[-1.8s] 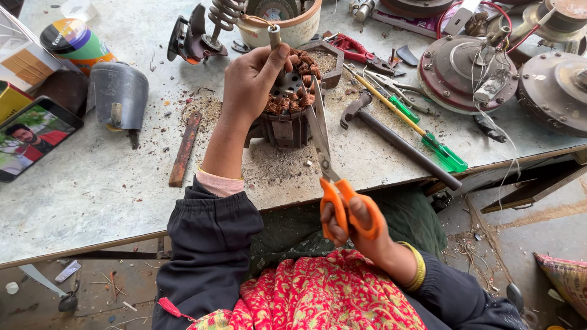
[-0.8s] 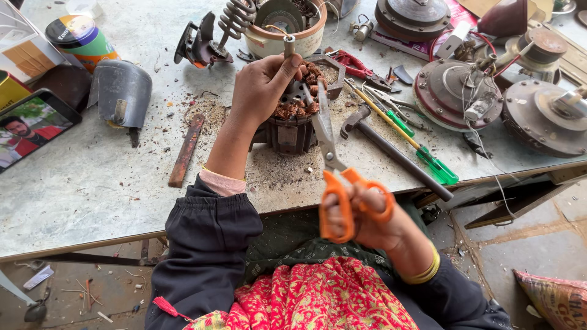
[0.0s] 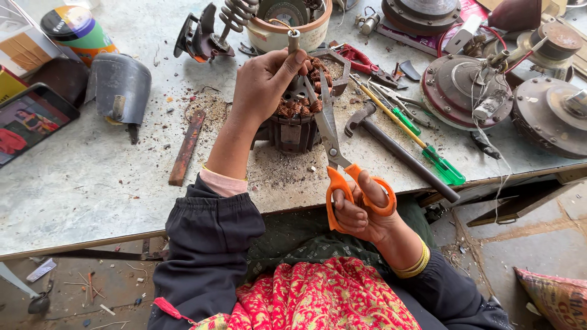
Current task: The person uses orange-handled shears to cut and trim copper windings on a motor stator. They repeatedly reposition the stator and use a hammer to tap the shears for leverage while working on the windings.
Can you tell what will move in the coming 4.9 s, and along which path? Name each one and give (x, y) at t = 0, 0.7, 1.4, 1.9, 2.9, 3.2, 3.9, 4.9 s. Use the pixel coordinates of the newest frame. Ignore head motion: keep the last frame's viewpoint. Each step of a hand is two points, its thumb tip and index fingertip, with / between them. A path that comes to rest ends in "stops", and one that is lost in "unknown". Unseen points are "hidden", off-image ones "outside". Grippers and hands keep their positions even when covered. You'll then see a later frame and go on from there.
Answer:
orange-handled shears: (335, 157) (329, 160) (336, 152) (336, 149) (344, 172) (340, 165) (331, 168) (326, 163)
metal claw hammer: (398, 150) (398, 150) (398, 150) (398, 150) (398, 150) (398, 159) (403, 153) (430, 128)
left hand: (302, 57)/(301, 78) (285, 60)/(287, 41) (288, 61)/(302, 54) (284, 61)/(298, 45) (372, 223)/(416, 216) (386, 244)/(409, 205) (365, 279)/(397, 220) (354, 286)/(390, 222)
right hand: (369, 169)/(339, 205) (364, 175)/(334, 211) (343, 161)/(349, 197) (334, 168)/(353, 200) (406, 182)/(387, 174) (410, 185)/(424, 162) (406, 172)/(397, 164) (413, 171)/(439, 125)

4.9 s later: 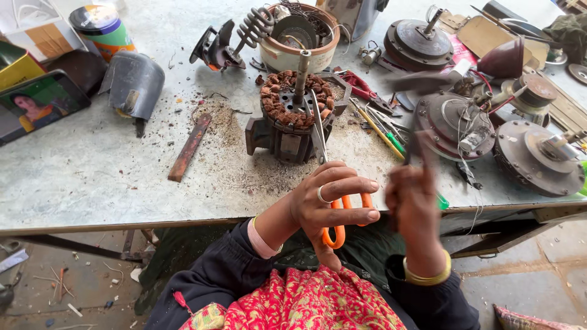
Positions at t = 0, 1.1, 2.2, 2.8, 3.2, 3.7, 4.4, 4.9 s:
orange-handled shears: (324, 159) (318, 162) (316, 163) (318, 169) (307, 174) (301, 170) (308, 179) (321, 178)
metal claw hammer: (415, 142) (350, 154) (459, 127) (385, 159) (377, 173) (379, 182) stops
left hand: (339, 272)/(375, 213) (325, 277)/(361, 210) (312, 275)/(350, 205) (348, 259)/(339, 223) (325, 233)/(286, 222) (313, 231)/(264, 212) (334, 252)/(320, 236) (349, 262)/(344, 224)
right hand: (398, 179)/(422, 141) (365, 188)/(371, 162) (412, 165)/(406, 164) (387, 182)/(395, 152) (385, 193)/(382, 169) (355, 208)/(360, 188) (313, 233)/(308, 207) (328, 217)/(318, 209)

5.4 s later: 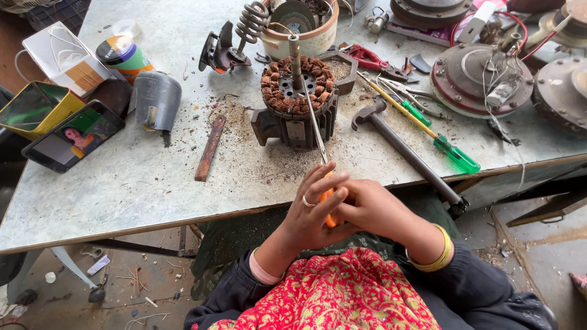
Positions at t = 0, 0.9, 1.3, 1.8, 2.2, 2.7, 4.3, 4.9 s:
orange-handled shears: (324, 155) (303, 155) (300, 155) (314, 157) (334, 165) (347, 164) (428, 131) (429, 127)
left hand: (361, 230)/(346, 192) (274, 205)/(274, 194) (282, 203)/(289, 175) (305, 203)/(298, 180) (328, 207)/(324, 186) (340, 208)/(333, 185) (316, 32)/(280, 3) (288, 2)/(295, 15)
right hand: (335, 207)/(329, 195) (310, 211)/(302, 199) (299, 217)/(307, 190) (327, 204)/(323, 191) (345, 206)/(340, 197) (362, 200)/(368, 192) (395, 181)/(397, 158) (394, 178)/(397, 154)

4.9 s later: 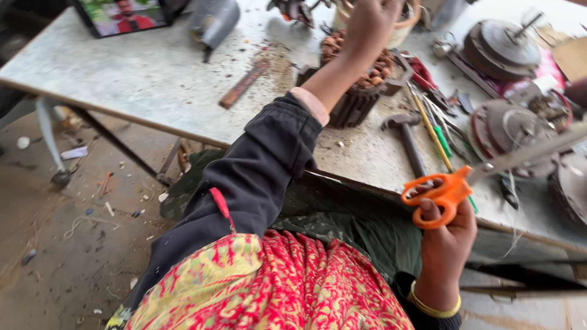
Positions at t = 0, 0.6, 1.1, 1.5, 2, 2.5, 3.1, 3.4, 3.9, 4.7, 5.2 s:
orange-handled shears: (485, 169) (459, 170) (408, 169) (380, 178) (380, 172) (383, 174) (384, 167) (378, 164) (380, 169) (368, 160) (381, 163)
motor stator with copper windings: (355, 86) (359, 93) (358, 93) (361, 92) (369, 88) (370, 88) (369, 94) (373, 89) (374, 90) stops
left hand: outside/(400, 9) (418, 7)/(429, 12) (408, 25)/(401, 29) (399, 33)/(394, 39) (398, 18)/(399, 21) (400, 21)/(399, 17) (393, 31)/(385, 51) (379, 12)/(405, 34) (387, 23)/(391, 35) (385, 31)/(368, 63) (381, 30)/(372, 62)
right hand: (426, 201)/(437, 181) (414, 211)/(419, 189) (408, 219)/(388, 201) (421, 214)/(369, 216) (424, 204)/(373, 209) (432, 206)/(377, 214) (431, 199)/(377, 210) (412, 201)/(365, 204) (376, 203)/(371, 201) (394, 206)/(346, 201) (421, 209)/(364, 205)

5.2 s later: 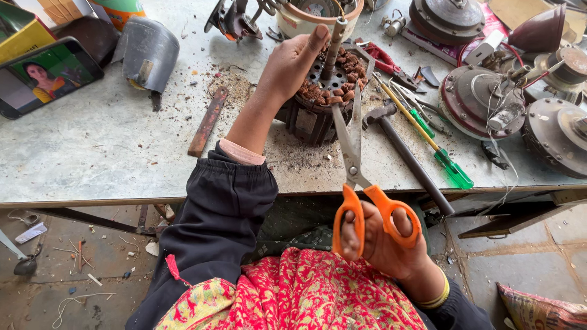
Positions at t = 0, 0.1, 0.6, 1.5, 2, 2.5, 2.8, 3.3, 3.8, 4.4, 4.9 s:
orange-handled shears: (354, 172) (350, 181) (344, 182) (353, 169) (350, 169) (337, 157) (332, 154) (326, 152) (326, 157) (297, 152) (291, 145)
left hand: (317, 38)/(316, 65) (317, 38)/(320, 61) (319, 38)/(326, 43) (320, 39)/(330, 43) (321, 40)/(329, 44) (320, 119)/(308, 84) (359, 246)/(375, 223) (349, 229)/(371, 215) (357, 236)/(340, 221) (302, 222)/(286, 178) (285, 216)/(275, 170)
right hand: (404, 210)/(349, 216) (399, 224)/(343, 227) (385, 234)/(325, 229) (410, 210)/(338, 217) (398, 203)/(334, 218) (374, 188)/(324, 202) (347, 179)/(326, 172) (346, 188)/(323, 191) (394, 142)/(378, 139) (328, 34)/(313, 27) (336, 113)/(326, 19)

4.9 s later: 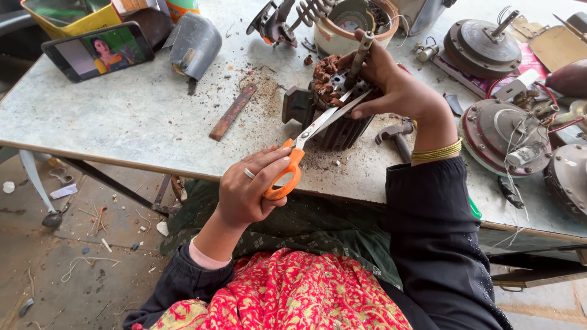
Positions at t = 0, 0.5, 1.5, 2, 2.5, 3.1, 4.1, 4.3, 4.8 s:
orange-handled shears: (305, 136) (298, 128) (282, 109) (279, 106) (275, 104) (275, 104) (277, 102) (276, 102) (281, 101)
left hand: (288, 199)/(287, 157) (269, 173)/(273, 144) (218, 120)/(245, 111) (211, 110)/(239, 103) (206, 96)/(240, 93) (221, 117)/(247, 105) (223, 84)/(245, 110) (221, 82)/(245, 111) (216, 92)/(242, 93)
right hand: (353, 115)/(356, 28) (343, 104)/(354, 40) (329, 93)/(355, 47) (325, 90)/(356, 52) (324, 88)/(357, 52) (327, 91)/(361, 58) (320, 88)/(360, 64) (317, 86)/(360, 64) (327, 77)/(360, 65)

